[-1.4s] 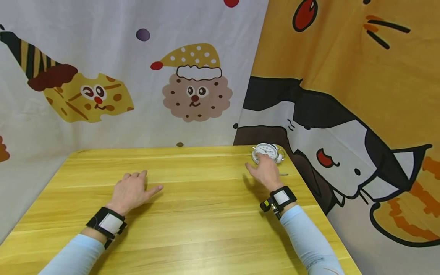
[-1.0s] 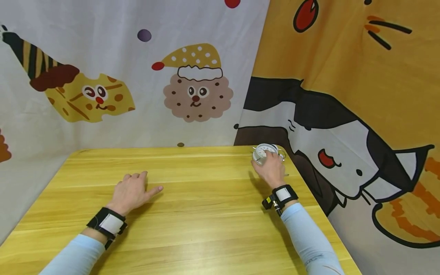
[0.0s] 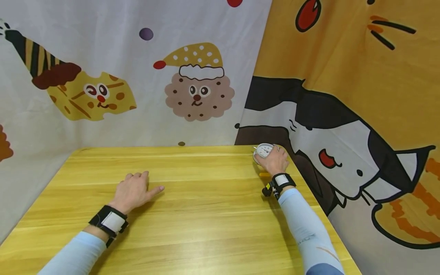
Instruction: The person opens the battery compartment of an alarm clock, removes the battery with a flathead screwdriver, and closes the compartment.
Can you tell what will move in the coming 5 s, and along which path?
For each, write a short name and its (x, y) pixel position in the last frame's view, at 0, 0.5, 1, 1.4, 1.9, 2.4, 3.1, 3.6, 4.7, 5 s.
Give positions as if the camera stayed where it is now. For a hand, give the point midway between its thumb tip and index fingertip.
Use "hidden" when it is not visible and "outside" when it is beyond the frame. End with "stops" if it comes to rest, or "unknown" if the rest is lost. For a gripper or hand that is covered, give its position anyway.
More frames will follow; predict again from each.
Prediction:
white twin-bell alarm clock: (267, 154) (266, 154) (266, 153) (266, 154) (265, 154) (260, 153) (249, 151) (239, 152) (214, 164) (208, 169)
left hand: (156, 182) (157, 183) (157, 185) (157, 187) (157, 187) (159, 186) (162, 186) (164, 186) (170, 184) (175, 183)
right hand: (269, 151) (270, 152) (269, 152) (270, 152) (269, 153) (264, 151) (252, 149) (242, 149) (215, 163) (210, 167)

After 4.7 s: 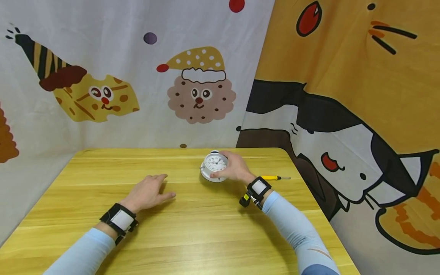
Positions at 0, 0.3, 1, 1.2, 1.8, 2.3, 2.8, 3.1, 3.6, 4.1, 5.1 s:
white twin-bell alarm clock: (215, 166) (209, 171) (197, 183) (196, 185) (194, 188) stops
left hand: (172, 185) (176, 185) (188, 188) (190, 189) (191, 193) (194, 190) (192, 189) (189, 192) (192, 194) (192, 194) (194, 190)
right hand: (216, 165) (211, 169) (198, 184) (197, 185) (194, 189) (195, 187) (198, 188) (201, 193) (204, 196) (204, 195) (206, 191)

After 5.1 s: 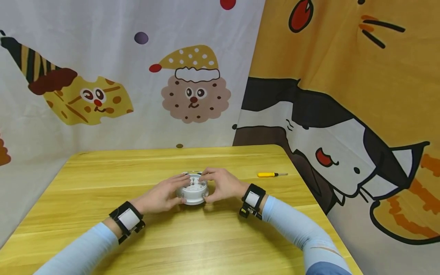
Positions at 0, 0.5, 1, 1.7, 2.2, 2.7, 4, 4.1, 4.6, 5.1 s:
white twin-bell alarm clock: (194, 189) (193, 188) (194, 189) (194, 185) (193, 181) stops
left hand: (191, 192) (191, 192) (190, 192) (188, 186) (189, 181) (189, 177) (191, 170) stops
right hand: (203, 192) (203, 189) (202, 194) (202, 186) (201, 181) (201, 176) (201, 171) stops

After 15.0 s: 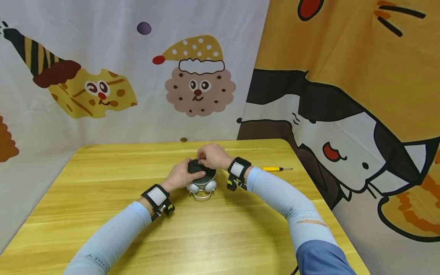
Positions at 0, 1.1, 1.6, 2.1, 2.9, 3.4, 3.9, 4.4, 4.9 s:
black battery cover: (197, 163) (201, 158) (203, 157) (209, 156) (215, 157) (221, 157) (226, 158) (231, 160) (233, 162)
right hand: (200, 162) (203, 158) (206, 156) (211, 154) (217, 156) (223, 156) (228, 156) (234, 159) (236, 161)

